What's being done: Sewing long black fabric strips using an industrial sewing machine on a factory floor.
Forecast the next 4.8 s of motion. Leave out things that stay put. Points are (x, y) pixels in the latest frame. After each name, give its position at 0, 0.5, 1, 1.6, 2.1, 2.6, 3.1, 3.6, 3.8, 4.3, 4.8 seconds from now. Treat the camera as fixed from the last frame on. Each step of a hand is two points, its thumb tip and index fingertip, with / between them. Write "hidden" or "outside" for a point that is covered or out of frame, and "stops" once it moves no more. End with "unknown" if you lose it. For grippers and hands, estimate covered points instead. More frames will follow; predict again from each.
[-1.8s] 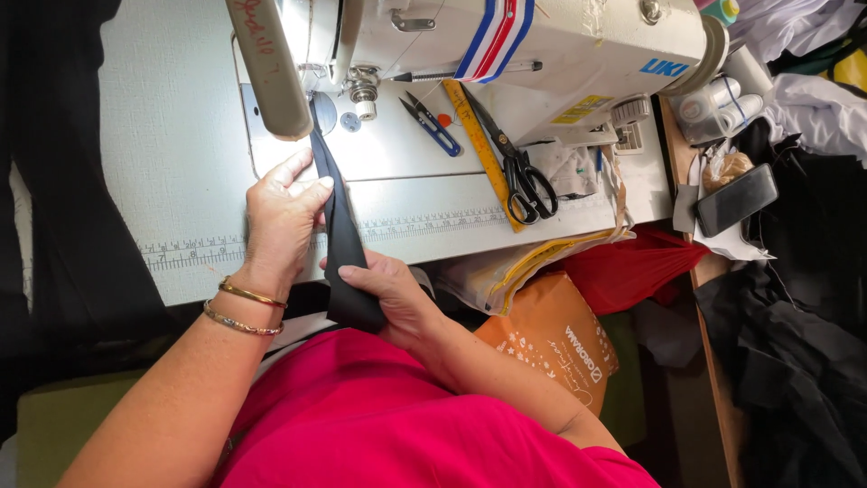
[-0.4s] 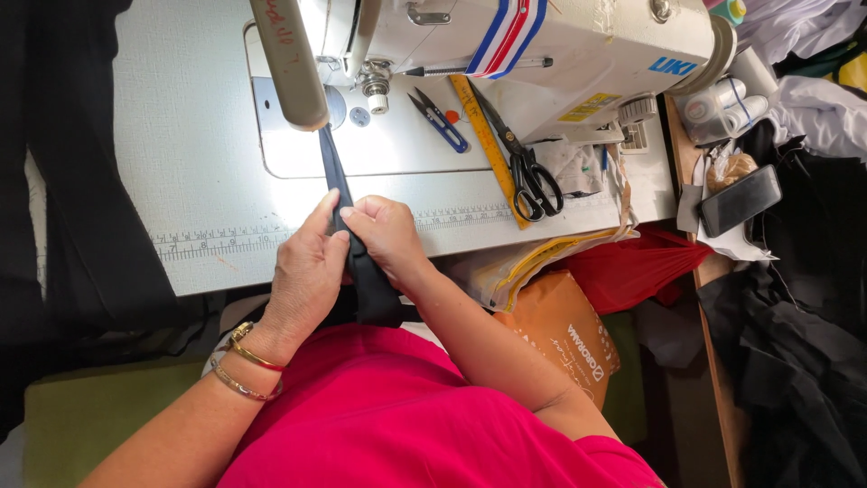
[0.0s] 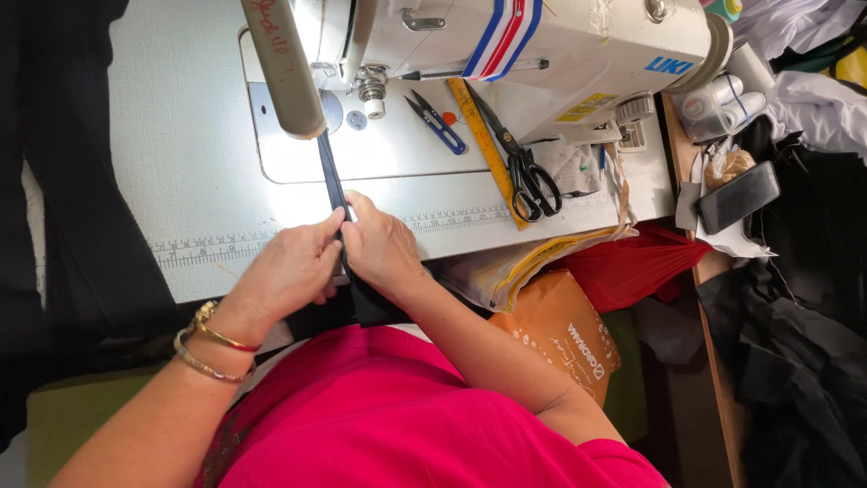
long black fabric strip: (337, 198) (341, 203) (331, 179) (326, 165) (359, 262) (357, 237) (340, 207) (352, 215) (347, 208) (344, 214) (343, 203)
left hand: (339, 245)/(352, 211) (330, 149)/(317, 148) (318, 221)/(334, 209) (319, 222)/(329, 211) (320, 194)/(327, 192) (319, 168)/(320, 159) (294, 183)/(300, 152) (335, 194)/(310, 163) (338, 199)/(308, 163) (349, 217)/(326, 198) (329, 130)/(302, 128)
right hand: (350, 224)/(349, 196) (350, 224)/(349, 180) (346, 223)/(338, 186) (334, 219)/(339, 218) (331, 199)/(333, 186) (324, 171)/(334, 180) (343, 236)/(358, 182) (369, 241)/(366, 202) (366, 247)/(353, 217) (346, 197)/(343, 194) (347, 207)/(343, 172)

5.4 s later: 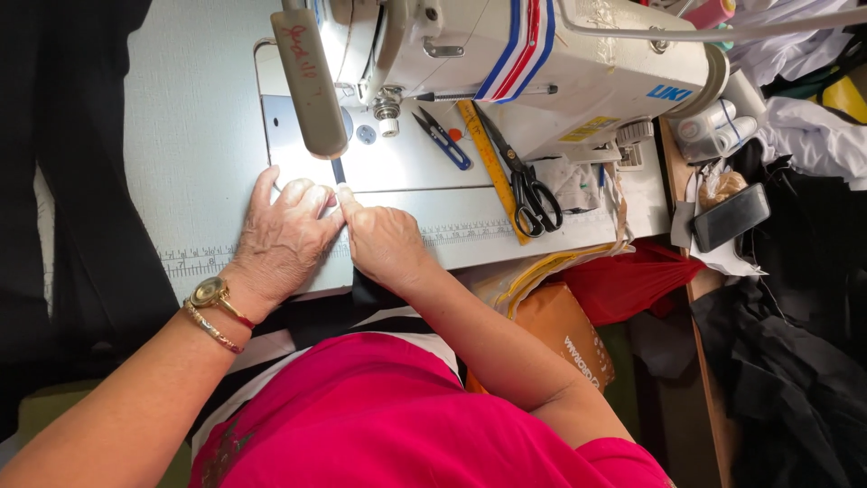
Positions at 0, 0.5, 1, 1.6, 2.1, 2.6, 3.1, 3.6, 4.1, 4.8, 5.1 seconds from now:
long black fabric strip: (340, 178) (338, 178) (364, 265) (351, 244) (367, 224) (353, 222) (354, 240) (351, 208) (343, 183) (353, 263) (355, 253)
left hand: (331, 220)/(341, 207) (324, 220)/(334, 215) (328, 193)/(327, 191) (327, 176)/(325, 170) (342, 194)/(323, 169) (347, 205)/(317, 172) (323, 195)/(322, 206) (343, 203)/(339, 205) (334, 221)/(337, 219) (325, 203)/(330, 199) (330, 187)/(317, 186)
right hand: (353, 224)/(345, 196) (344, 221)/(345, 214) (341, 202)/(356, 214) (332, 196)/(344, 149) (380, 235)/(386, 198) (366, 231)/(361, 225) (352, 211)/(355, 209) (350, 215)/(351, 176) (352, 225)/(344, 199) (337, 200)/(348, 208) (341, 183)/(351, 199)

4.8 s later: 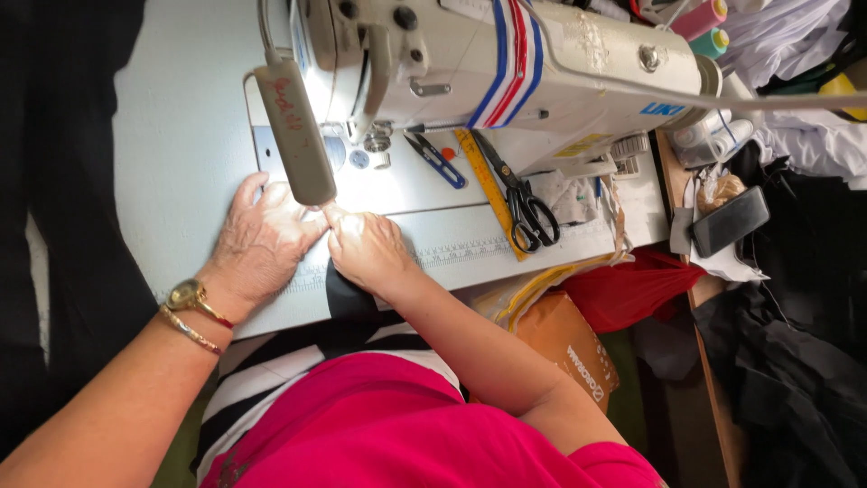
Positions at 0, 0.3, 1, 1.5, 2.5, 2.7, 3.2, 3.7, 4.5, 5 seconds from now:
long black fabric strip: (347, 291) (348, 281) (362, 250) (352, 245) (353, 259) (350, 244) (343, 230) (364, 302) (363, 283) (363, 254)
left hand: (316, 234)/(321, 228) (321, 218)/(308, 217) (315, 221)/(300, 182) (336, 221)/(305, 189) (320, 250)/(335, 239) (315, 192)/(311, 190) (329, 241)/(332, 232) (323, 241)/(328, 237) (315, 211)/(308, 208) (315, 205)/(332, 214)
right hand: (328, 230)/(340, 236) (332, 211)/(343, 226) (364, 251)/(361, 225) (372, 271)/(357, 253) (339, 241)/(337, 225) (352, 244)/(352, 210) (341, 241)/(330, 203) (342, 239)/(338, 248) (331, 204)/(336, 217) (362, 227)/(365, 207)

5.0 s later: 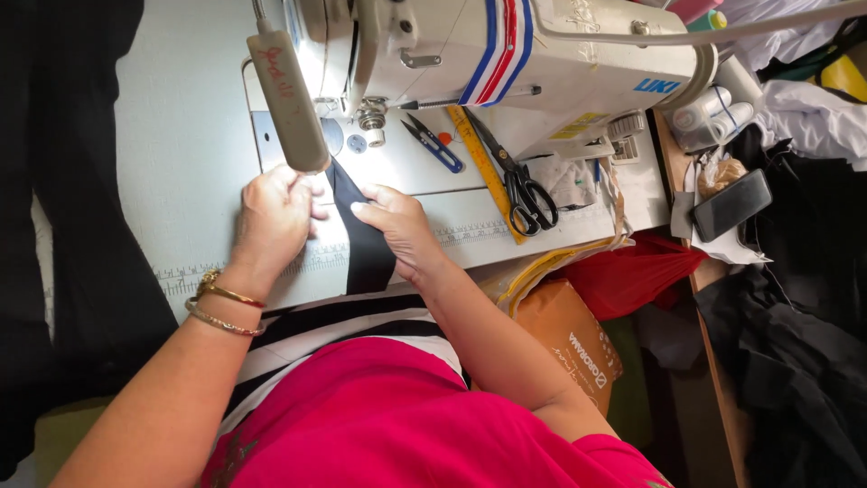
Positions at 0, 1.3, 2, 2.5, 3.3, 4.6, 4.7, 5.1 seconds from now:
long black fabric strip: (360, 233) (351, 244) (345, 220) (357, 280) (350, 264) (348, 219) (349, 219) (349, 231)
left hand: (311, 182)/(329, 191) (353, 215)/(320, 213) (330, 175)/(314, 178) (322, 221)/(329, 209) (318, 197)/(309, 200) (333, 189)/(310, 160) (337, 194)/(311, 165) (336, 199)/(310, 171)
right hand: (359, 206)/(362, 189) (346, 210)/(348, 217) (346, 220)/(345, 178) (343, 219)/(332, 199) (324, 197)/(340, 218) (367, 232)/(355, 217) (364, 236)/(352, 225) (352, 195)/(350, 192)

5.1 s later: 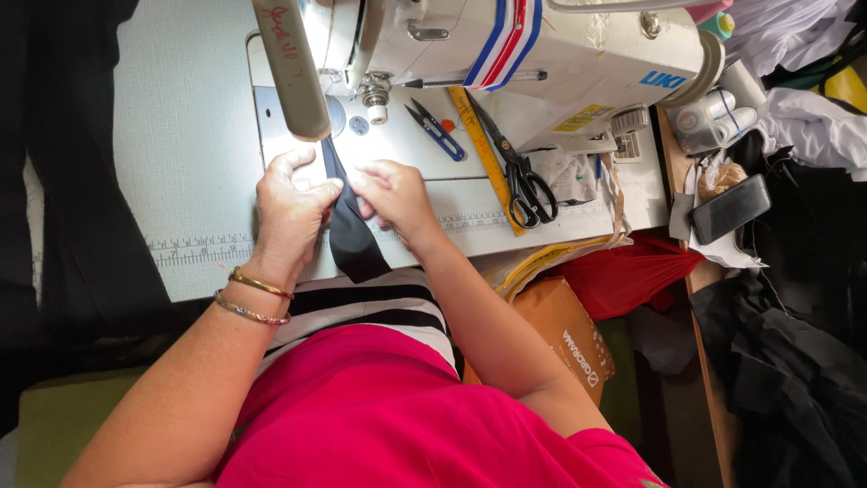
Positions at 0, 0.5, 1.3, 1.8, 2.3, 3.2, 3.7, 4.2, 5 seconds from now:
long black fabric strip: (348, 214) (348, 219) (357, 228) (354, 205) (348, 202) (338, 174) (337, 174) (334, 175) (352, 236)
left hand: (336, 181)/(312, 152) (335, 208)/(322, 192) (350, 216)/(325, 187) (354, 229)/(335, 207) (326, 159)/(328, 154) (328, 207)/(334, 206) (328, 207)/(328, 209) (321, 216)/(323, 213) (330, 153)/(320, 150)
right hand: (353, 177)/(351, 174) (346, 211)/(348, 214) (371, 268)/(364, 249) (349, 212)/(346, 198) (350, 223)/(355, 176) (348, 220)/(335, 185) (345, 222)/(336, 190) (335, 218)/(332, 202) (333, 160)/(335, 175)

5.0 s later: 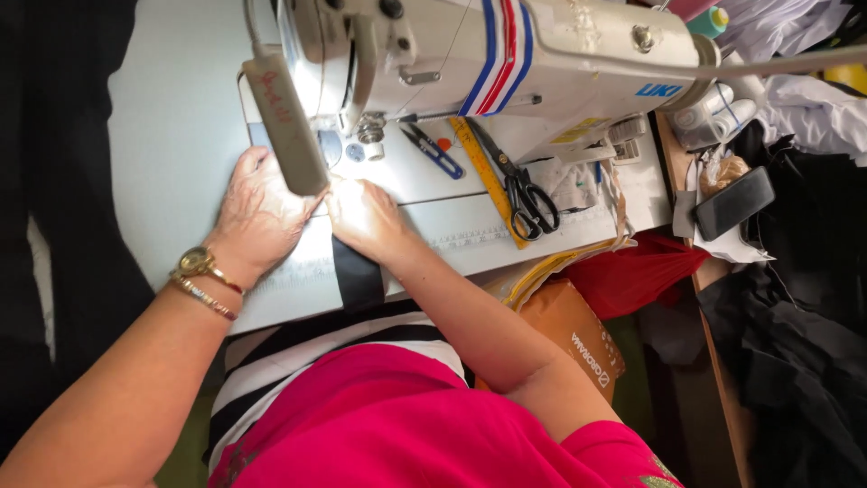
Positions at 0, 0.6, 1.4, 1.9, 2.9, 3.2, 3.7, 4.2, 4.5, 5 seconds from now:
long black fabric strip: (355, 268) (359, 239) (351, 251) (351, 252) (351, 286) (346, 287) (342, 270) (343, 251) (353, 234) (346, 225)
left hand: (328, 189)/(317, 186) (334, 206)/(307, 177) (348, 228)/(319, 203) (318, 203)/(326, 200) (327, 238)/(334, 231) (325, 235)/(331, 230) (324, 217)/(337, 199) (334, 194)/(330, 193) (324, 209)/(314, 178) (335, 211)/(312, 183)
right hand: (331, 195)/(334, 207) (361, 247)/(364, 217) (352, 211)/(348, 215) (350, 227)/(353, 214) (343, 239)/(335, 224) (340, 237)/(331, 225) (335, 213)/(333, 220) (336, 219)/(353, 180) (360, 236)/(357, 214) (367, 244)/(352, 235)

